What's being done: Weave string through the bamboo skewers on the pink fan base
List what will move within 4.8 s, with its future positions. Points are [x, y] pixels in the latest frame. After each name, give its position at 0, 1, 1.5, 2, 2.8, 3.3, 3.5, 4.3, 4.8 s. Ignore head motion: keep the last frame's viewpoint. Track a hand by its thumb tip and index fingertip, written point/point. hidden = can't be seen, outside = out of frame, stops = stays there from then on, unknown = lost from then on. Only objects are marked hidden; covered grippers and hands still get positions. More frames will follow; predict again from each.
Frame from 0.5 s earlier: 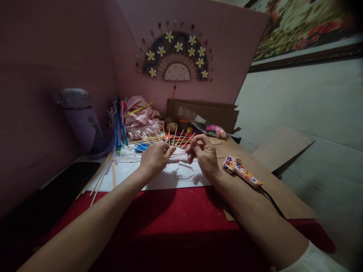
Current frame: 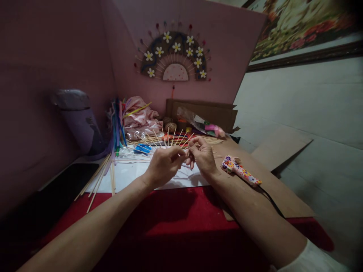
pale pink string: [186, 154] [188, 158] [186, 157] [185, 167] [179, 169] [181, 167] [176, 173] [177, 168] [176, 169]
left hand: [184, 154]/[184, 157] [184, 165]/[188, 168] [188, 158]/[187, 161] [171, 135]/[166, 157] [179, 154]/[183, 154] [179, 154]/[180, 156] [182, 152]/[180, 154] [183, 151]/[180, 156] [180, 153]/[179, 156]
right hand: [188, 140]/[192, 144] [193, 138]/[197, 142] [192, 139]/[195, 143] [195, 139]/[198, 143] [186, 142]/[190, 145] [183, 144]/[185, 149] [182, 145]/[185, 150] [189, 139]/[183, 149] [181, 147]/[186, 156]

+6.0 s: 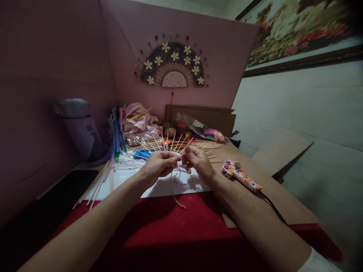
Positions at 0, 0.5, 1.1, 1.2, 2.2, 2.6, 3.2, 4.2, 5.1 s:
pale pink string: [172, 177] [173, 177] [179, 176] [181, 176] [180, 176] [184, 178] [177, 179] [177, 157] [174, 154]
left hand: [182, 156]/[180, 161] [181, 163]/[183, 167] [180, 161]/[181, 165] [180, 161]/[181, 165] [179, 160]/[181, 164] [177, 157]/[181, 160] [180, 160]/[182, 159] [180, 154]/[177, 159] [175, 148]/[173, 153]
right hand: [185, 147]/[184, 157] [182, 149]/[186, 160] [182, 149]/[185, 160] [181, 149]/[185, 160] [182, 149]/[182, 158] [181, 150]/[180, 160] [182, 149]/[180, 160] [184, 147]/[183, 158] [179, 153]/[176, 160]

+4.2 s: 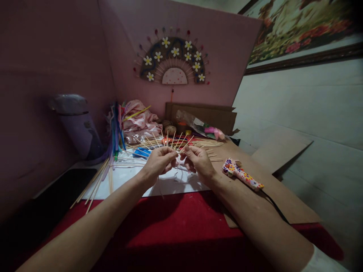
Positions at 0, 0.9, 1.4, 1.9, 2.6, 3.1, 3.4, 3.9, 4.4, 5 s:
pale pink string: [178, 155] [174, 152] [179, 153] [176, 152] [177, 153] [178, 154] [178, 153] [186, 153] [191, 154] [182, 144]
left hand: [180, 152]/[177, 157] [176, 146]/[173, 151] [181, 151]/[179, 156] [178, 149]/[176, 154] [181, 151]/[177, 157] [180, 151]/[178, 156] [178, 153]/[178, 156] [180, 154]/[176, 167] [189, 162]/[179, 174] [173, 142]/[173, 147]
right hand: [185, 146]/[183, 157] [179, 151]/[176, 159] [181, 150]/[183, 156] [179, 151]/[181, 156] [179, 153]/[181, 153] [180, 152]/[183, 155] [178, 154]/[180, 158] [194, 143]/[195, 148] [198, 141]/[200, 145] [196, 142]/[197, 146]

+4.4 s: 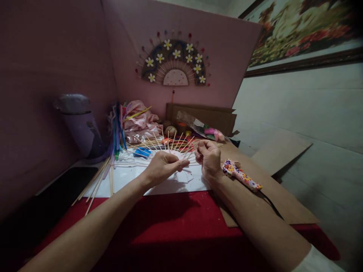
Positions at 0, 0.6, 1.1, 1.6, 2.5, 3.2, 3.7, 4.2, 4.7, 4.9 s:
pale pink string: [191, 154] [182, 145] [173, 154] [172, 152] [197, 140] [203, 138] [200, 138] stops
left hand: [189, 162]/[179, 174] [173, 142]/[173, 147] [166, 128]/[169, 128] [173, 127]/[171, 124] [179, 139]/[177, 148] [159, 134]/[159, 138] [152, 115]/[152, 120] [173, 152]/[163, 160] [168, 153]/[168, 156] [167, 151]/[164, 154]
right hand: [198, 142]/[200, 145] [196, 142]/[197, 147] [185, 151]/[184, 156] [184, 151]/[183, 156] [206, 137]/[205, 142] [212, 135]/[212, 140] [209, 136]/[209, 141] [205, 137]/[206, 142] [211, 136]/[211, 141] [211, 135]/[211, 140]

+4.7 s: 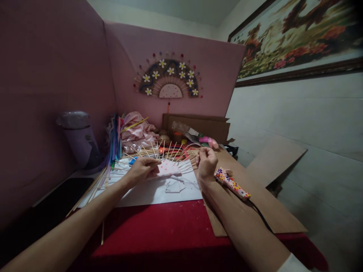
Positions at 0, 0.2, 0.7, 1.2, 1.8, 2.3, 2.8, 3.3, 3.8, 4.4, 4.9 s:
pale pink string: [191, 150] [191, 149] [167, 166] [162, 175] [162, 172] [164, 173] stops
left hand: [161, 164]/[161, 166] [160, 162]/[158, 165] [159, 162]/[159, 163] [165, 171]/[166, 172] [163, 166]/[163, 167] [164, 171]/[164, 176] [162, 172]/[162, 176] [161, 165]/[156, 174] [170, 183]/[171, 186] [166, 172]/[168, 175] [164, 170]/[164, 174]
right hand: [201, 147]/[201, 151] [201, 146]/[201, 151] [176, 162]/[178, 168] [167, 172]/[166, 173] [168, 169]/[166, 173] [170, 172]/[166, 174] [167, 172]/[166, 176] [168, 170]/[170, 174] [169, 170]/[170, 173] [167, 172]/[168, 176] [168, 169]/[168, 171]

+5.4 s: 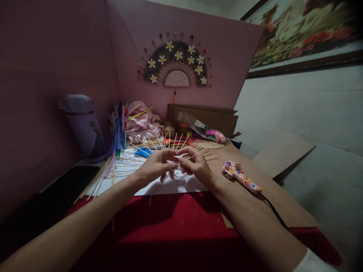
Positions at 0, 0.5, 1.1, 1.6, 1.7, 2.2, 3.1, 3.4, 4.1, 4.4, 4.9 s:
left hand: [181, 163]/[182, 159] [180, 158]/[178, 165] [181, 164]/[180, 166] [177, 163]/[172, 161] [174, 162]/[171, 161] [175, 161]/[175, 164] [179, 158]/[176, 157] [180, 161]/[179, 166] [176, 160]/[178, 159] [177, 159]/[177, 162] [178, 163]/[178, 158]
right hand: [178, 158]/[178, 156] [181, 152]/[181, 157] [179, 152]/[185, 161] stops

